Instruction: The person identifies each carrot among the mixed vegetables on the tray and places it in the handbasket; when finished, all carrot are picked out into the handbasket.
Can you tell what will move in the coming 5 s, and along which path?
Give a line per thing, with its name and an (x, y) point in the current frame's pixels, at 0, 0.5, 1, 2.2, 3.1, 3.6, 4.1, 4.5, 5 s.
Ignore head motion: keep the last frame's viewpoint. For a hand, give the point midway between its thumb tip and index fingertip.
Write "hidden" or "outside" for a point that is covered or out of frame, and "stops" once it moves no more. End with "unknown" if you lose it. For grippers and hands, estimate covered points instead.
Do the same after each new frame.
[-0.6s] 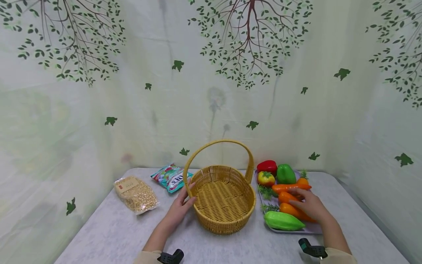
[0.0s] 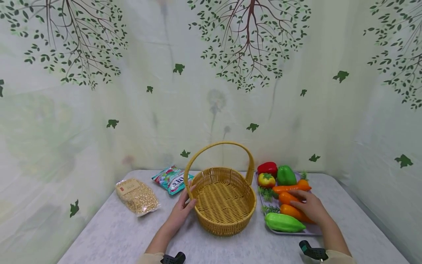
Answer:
orange carrot with green top: (292, 200) (290, 196) (290, 191) (256, 191) (226, 190) (217, 196) (217, 202) (213, 208) (207, 209)
right hand: (283, 197) (281, 192) (279, 186) (245, 185) (217, 184) (207, 191) (205, 197) (202, 203) (201, 206)

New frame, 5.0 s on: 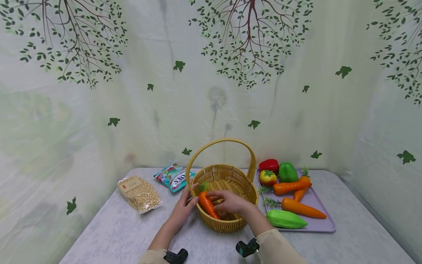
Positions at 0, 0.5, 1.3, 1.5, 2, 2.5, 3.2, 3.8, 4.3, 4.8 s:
right hand: (202, 203) (204, 199) (209, 186) (211, 182) (227, 182) (252, 178) (272, 185) (280, 196) (280, 201) (281, 201)

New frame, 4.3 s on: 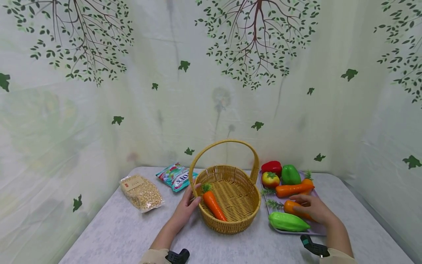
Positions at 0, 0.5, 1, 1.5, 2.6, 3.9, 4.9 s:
orange carrot with green top: (304, 211) (304, 212) (304, 211) (304, 211) (295, 202) (277, 199) (248, 193)
right hand: (282, 203) (284, 203) (283, 204) (284, 204) (277, 193) (259, 187) (233, 181)

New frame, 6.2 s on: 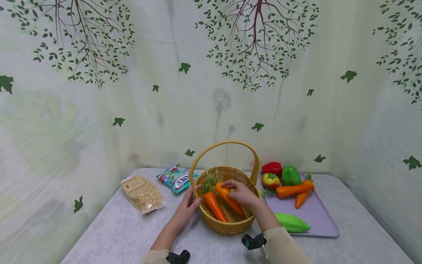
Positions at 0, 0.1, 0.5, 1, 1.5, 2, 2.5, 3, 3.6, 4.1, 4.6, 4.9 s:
orange carrot with green top: (229, 198) (228, 199) (226, 204) stops
right hand: (218, 192) (218, 194) (216, 198) (215, 198) (215, 198) (216, 195) (218, 190) (222, 184) (248, 171) (274, 170) (282, 179) (285, 183)

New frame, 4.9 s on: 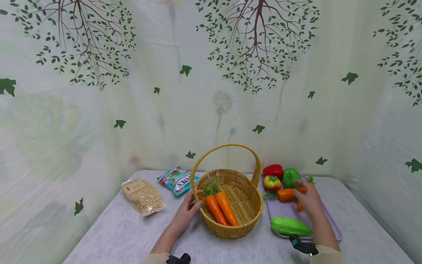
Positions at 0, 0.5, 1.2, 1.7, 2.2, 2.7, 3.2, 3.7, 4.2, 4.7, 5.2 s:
orange carrot with green top: (294, 193) (294, 193) (293, 196) (291, 198) (288, 194) (287, 189) (283, 186) (273, 184) (263, 185) (251, 185) (236, 187)
right hand: (287, 185) (286, 188) (283, 193) (282, 197) (279, 193) (277, 188) (273, 184) (264, 183) (255, 183) (243, 182) (231, 185)

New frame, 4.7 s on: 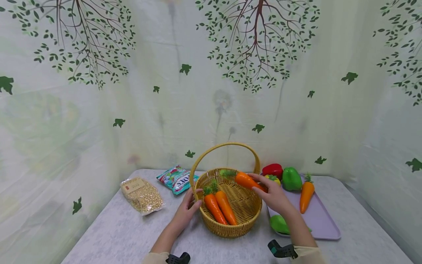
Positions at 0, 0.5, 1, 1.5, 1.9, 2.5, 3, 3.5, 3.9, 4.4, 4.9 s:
orange carrot with green top: (251, 184) (236, 186) (231, 192) (229, 201) stops
right hand: (243, 181) (231, 185) (224, 188) (221, 198) (220, 197) (222, 192) (225, 187) (246, 180) (276, 174) (296, 184) (302, 185)

